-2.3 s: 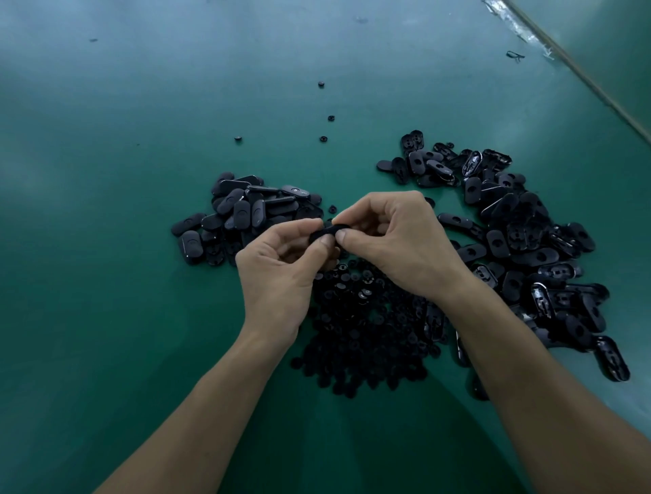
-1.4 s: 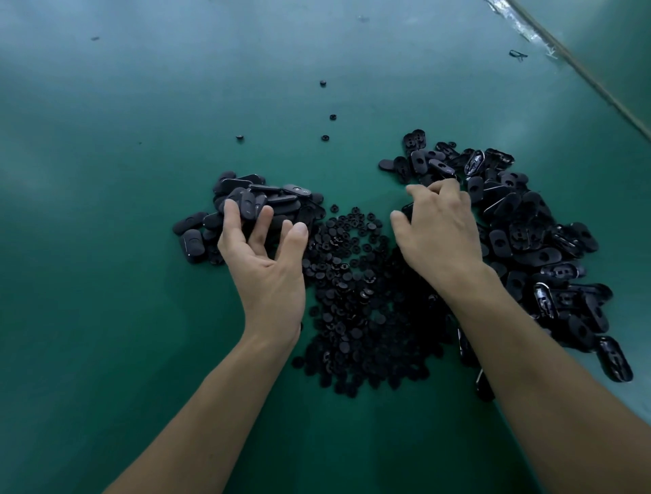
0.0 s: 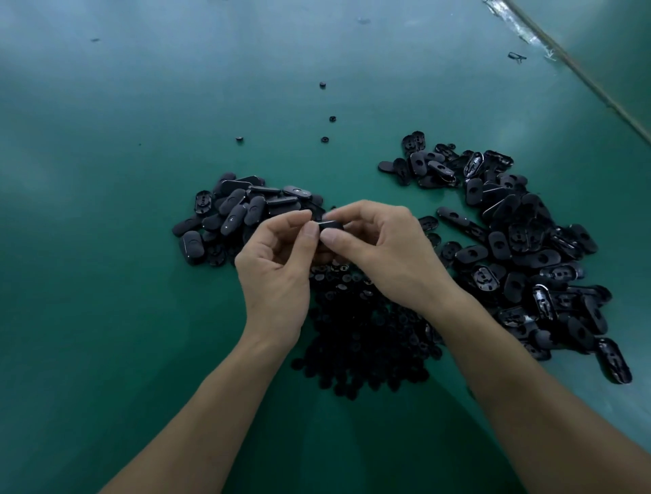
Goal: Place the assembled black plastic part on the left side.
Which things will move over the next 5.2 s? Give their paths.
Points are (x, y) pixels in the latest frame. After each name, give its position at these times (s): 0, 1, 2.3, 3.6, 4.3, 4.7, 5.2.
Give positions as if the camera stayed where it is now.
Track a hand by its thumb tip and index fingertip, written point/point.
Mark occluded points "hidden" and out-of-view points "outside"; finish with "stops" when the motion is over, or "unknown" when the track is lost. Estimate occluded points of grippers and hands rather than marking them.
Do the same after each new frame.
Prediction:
black oval plastic shell: (330, 227) (331, 234) (317, 219) (317, 223) (327, 230) stops
left hand: (310, 223)/(312, 215) (340, 234)/(334, 213) (307, 226)/(305, 212) (316, 228)/(315, 217) (330, 237)/(321, 220) (331, 239)/(321, 220) (326, 235)/(319, 219)
right hand: (323, 239)/(322, 220) (343, 198)/(335, 218) (356, 207)/(352, 206) (330, 230)/(322, 220) (341, 228)/(333, 215) (340, 233)/(338, 225) (339, 230)/(331, 216)

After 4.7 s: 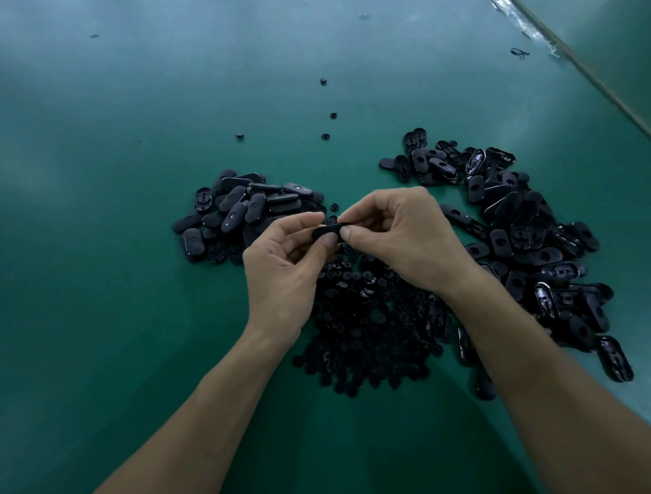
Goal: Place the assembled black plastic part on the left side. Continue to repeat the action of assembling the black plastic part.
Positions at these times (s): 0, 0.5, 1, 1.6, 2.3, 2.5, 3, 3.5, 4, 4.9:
right hand: (342, 231)/(340, 223) (340, 228)/(332, 214) (335, 230)/(326, 225) (339, 221)/(329, 213) (339, 230)/(333, 225) (342, 229)/(331, 223) (342, 232)/(333, 229) (345, 226)/(336, 209) (343, 232)/(342, 227) (337, 231)/(333, 217)

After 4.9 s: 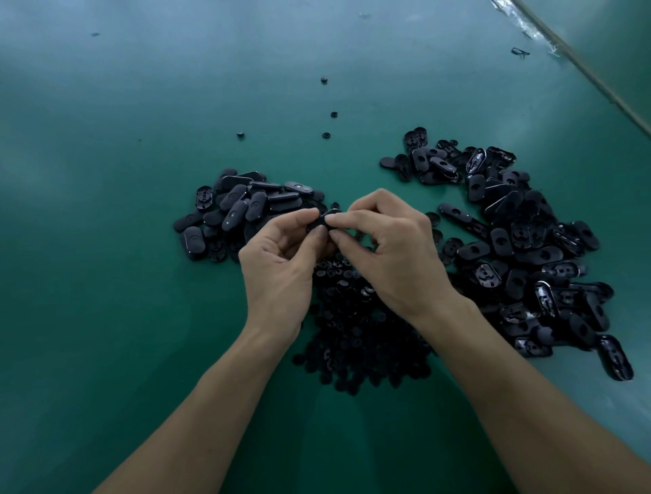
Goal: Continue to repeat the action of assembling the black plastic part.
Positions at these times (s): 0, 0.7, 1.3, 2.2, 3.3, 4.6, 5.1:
black oval plastic shell: (320, 222) (331, 222) (333, 222) (334, 226) (336, 230) (331, 227) (331, 228)
small round black plastic button: hidden (354, 212) (356, 211) (346, 222) hidden hidden hidden
left hand: (322, 230)/(319, 215) (323, 230)/(321, 212) (324, 231)/(324, 215) (320, 222)/(324, 208) (327, 231)/(334, 218) (333, 234)/(327, 217) (334, 234)/(329, 217)
right hand: (337, 229)/(333, 214) (354, 215)/(340, 200) (356, 213)/(355, 207) (347, 230)/(347, 224) (343, 232)/(340, 226) (343, 233)/(337, 220) (345, 231)/(339, 225)

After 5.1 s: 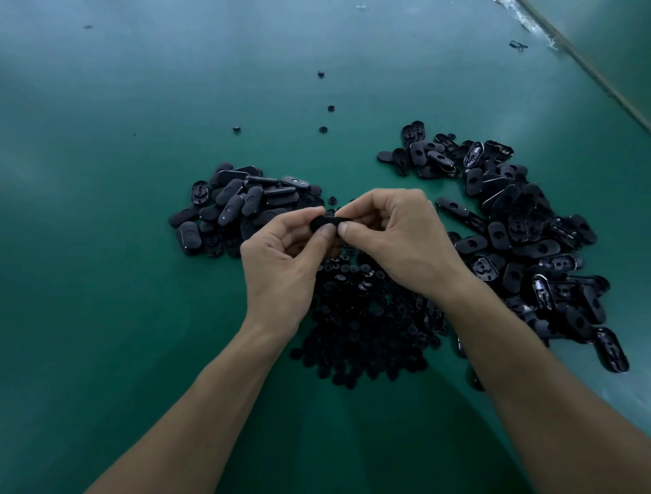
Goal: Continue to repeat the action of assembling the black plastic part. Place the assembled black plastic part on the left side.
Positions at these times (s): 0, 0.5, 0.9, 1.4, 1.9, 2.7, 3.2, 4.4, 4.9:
black oval plastic shell: (328, 222) (313, 213) (272, 199) (248, 198) stops
black oval plastic shell: (401, 162) (401, 162) (396, 167) (375, 177) (330, 222) (322, 212) (322, 214) (331, 219) (330, 221)
small round black plastic button: hidden hidden hidden hidden hidden hidden (348, 237) (349, 211) (337, 220)
left hand: (331, 228)/(326, 211) (306, 219)/(304, 203) (299, 216)/(255, 188) (310, 219)/(285, 180) (323, 220)/(321, 211) (307, 218)/(308, 210) (309, 219)/(309, 210) (318, 222)/(320, 212) (327, 228)/(328, 214)
right hand: (342, 225)/(336, 219) (378, 182)/(376, 160) (395, 172)/(399, 161) (387, 168)/(375, 171) (339, 217)/(341, 216) (345, 239)/(346, 233) (348, 225)/(348, 234) (349, 223)/(352, 210) (344, 225)/(340, 221)

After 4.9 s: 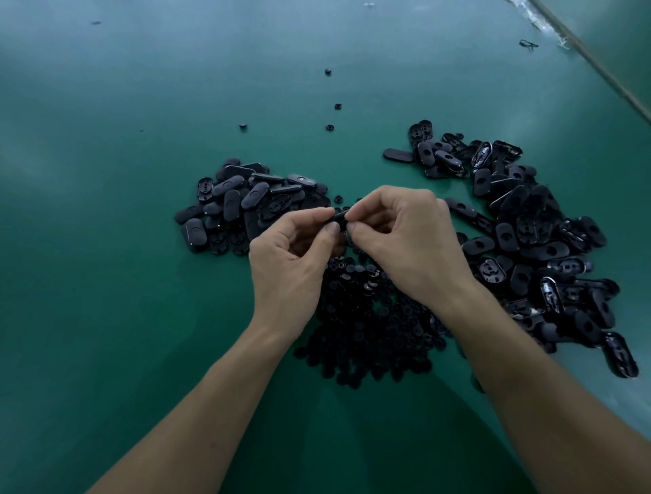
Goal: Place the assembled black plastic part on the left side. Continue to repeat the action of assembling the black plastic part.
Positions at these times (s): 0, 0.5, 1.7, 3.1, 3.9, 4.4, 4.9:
black oval plastic shell: (339, 220) (331, 223) (336, 225) (335, 221) (336, 229) (273, 201) (267, 206)
left hand: (334, 226)/(335, 212) (332, 228)/(331, 215) (342, 230)/(335, 213) (334, 226)/(327, 213) (339, 231)/(331, 222) (296, 218)/(265, 190) (312, 218)/(264, 174)
right hand: (352, 224)/(347, 220) (343, 225)/(336, 218) (350, 229)/(345, 220) (347, 225)/(345, 212) (347, 229)/(347, 222) (406, 214)/(409, 195) (417, 178)/(416, 177)

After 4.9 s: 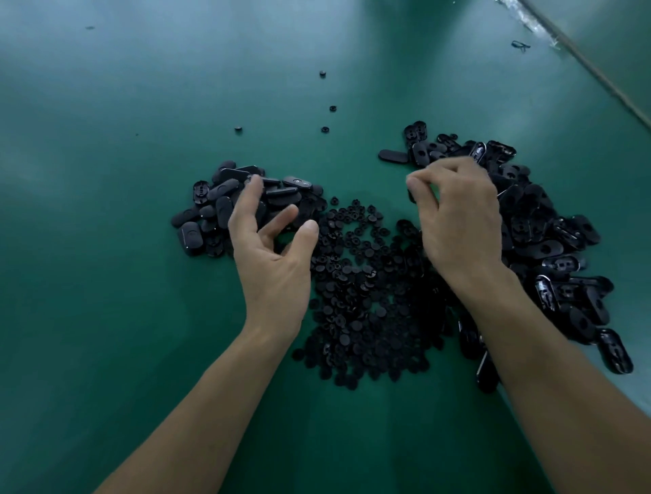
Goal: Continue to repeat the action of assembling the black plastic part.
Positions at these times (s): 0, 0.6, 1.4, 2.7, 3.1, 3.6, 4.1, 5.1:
black oval plastic shell: (413, 194) (333, 217) (336, 242) (323, 213) (327, 214) (329, 218) (331, 221) (332, 224)
small round black plastic button: hidden hidden hidden (355, 205) (353, 194) (339, 217) hidden hidden
left hand: (308, 220)/(260, 176) (329, 221)/(325, 209) (323, 213)/(332, 212) (313, 214)/(309, 205) (316, 216)/(313, 206) (325, 222)/(324, 212) (333, 227)/(332, 214) (338, 232)/(337, 215)
right hand: (414, 178)/(412, 177) (338, 210)/(335, 203) (354, 211)/(345, 208) (363, 204)/(352, 196) (354, 193)/(352, 187) (341, 221)/(334, 211) (345, 214)/(330, 210) (347, 222)/(338, 218)

